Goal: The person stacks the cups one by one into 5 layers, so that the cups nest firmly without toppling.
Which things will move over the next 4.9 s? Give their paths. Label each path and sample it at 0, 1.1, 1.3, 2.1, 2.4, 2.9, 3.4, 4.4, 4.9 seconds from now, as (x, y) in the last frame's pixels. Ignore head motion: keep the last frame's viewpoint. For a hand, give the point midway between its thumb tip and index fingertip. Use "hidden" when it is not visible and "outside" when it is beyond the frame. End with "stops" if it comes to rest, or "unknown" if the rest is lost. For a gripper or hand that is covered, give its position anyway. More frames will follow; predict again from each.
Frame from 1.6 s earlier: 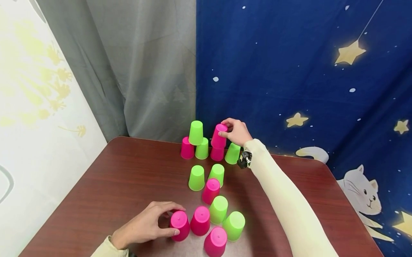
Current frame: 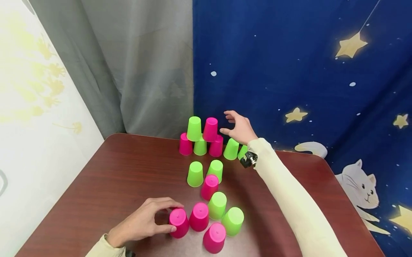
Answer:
pink plastic cup: (179, 223) (178, 201) (183, 186) (215, 140) (223, 133) (225, 129) (226, 130) stops
left hand: (178, 220) (176, 196) (181, 181) (214, 132) (221, 125) (225, 121) (225, 123) (225, 124) (219, 120)
right hand: (219, 122) (227, 191) (228, 204) (233, 220) (231, 220) (231, 221) (232, 221) (232, 222) (233, 219)

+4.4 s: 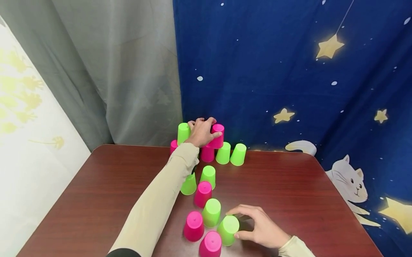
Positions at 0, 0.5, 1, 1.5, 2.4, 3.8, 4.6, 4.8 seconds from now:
green plastic cup: (229, 230) (229, 227) (231, 216) (231, 201) (231, 161) (235, 138) stops
left hand: (214, 127) (208, 124) (196, 169) (188, 207) (194, 222) (194, 222) (190, 223) (186, 217)
right hand: (225, 227) (226, 223) (228, 211) (229, 195) (228, 156) (234, 132) (235, 130) (237, 128)

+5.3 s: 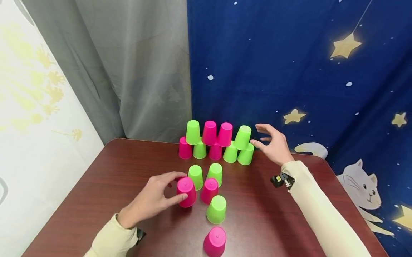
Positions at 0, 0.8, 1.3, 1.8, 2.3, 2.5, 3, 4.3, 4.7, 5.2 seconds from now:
pink plastic cup: (187, 192) (195, 141) (196, 121) (203, 113) stops
pink plastic cup: (215, 241) (215, 241) (215, 243) (215, 244) (215, 244) (215, 244) (216, 244) (215, 241) (217, 229) (216, 203)
left hand: (184, 187) (191, 135) (192, 114) (199, 105) (198, 106) (198, 106) (196, 107) (187, 170) (188, 175) (191, 174)
right hand: (250, 133) (226, 194) (213, 238) (211, 243) (211, 245) (211, 245) (210, 245) (212, 238) (214, 223) (212, 196)

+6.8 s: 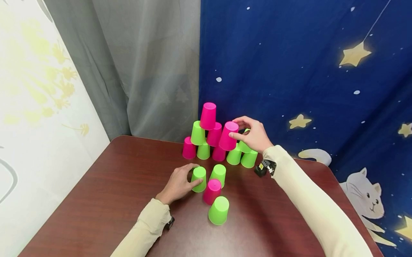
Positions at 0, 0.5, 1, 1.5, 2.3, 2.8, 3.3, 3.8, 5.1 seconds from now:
pink plastic cup: (229, 136) (228, 122) (230, 118) stops
green plastic cup: (199, 179) (199, 179) (199, 179) (199, 179) (199, 179) (199, 179) (199, 179) (199, 177) (221, 147)
right hand: (228, 129) (227, 114) (228, 110) (225, 109) (232, 114) (237, 129) (228, 160) (220, 188) (217, 205)

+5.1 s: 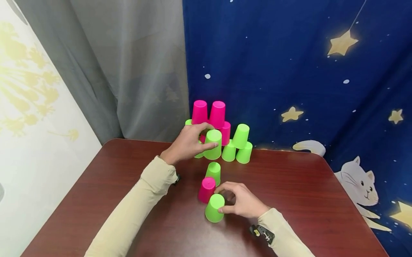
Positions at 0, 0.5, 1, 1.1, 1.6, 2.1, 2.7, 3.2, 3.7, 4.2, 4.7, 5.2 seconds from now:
green plastic cup: (213, 144) (228, 129) (239, 118) (239, 119) (238, 117) stops
green plastic cup: (215, 208) (215, 209) (215, 209) (214, 209) (215, 209) (215, 210) (214, 208) (215, 207) (220, 201) (227, 187) (226, 173) (230, 144)
left hand: (212, 138) (227, 123) (238, 111) (237, 110) (236, 108) (236, 107) (232, 102) (211, 121) (207, 168) (208, 185) stops
right hand: (212, 204) (211, 205) (211, 206) (211, 206) (211, 205) (212, 205) (210, 205) (211, 203) (216, 197) (223, 183) (223, 167) (227, 135)

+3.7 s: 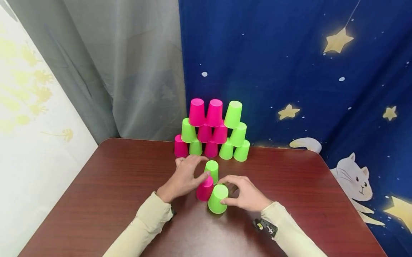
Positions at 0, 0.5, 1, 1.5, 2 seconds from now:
green plastic cup: (218, 198) (225, 185) (223, 171) (227, 142) (229, 111)
left hand: (205, 167) (206, 183) stops
right hand: (214, 195) (221, 181) (220, 165) (224, 134) (226, 103)

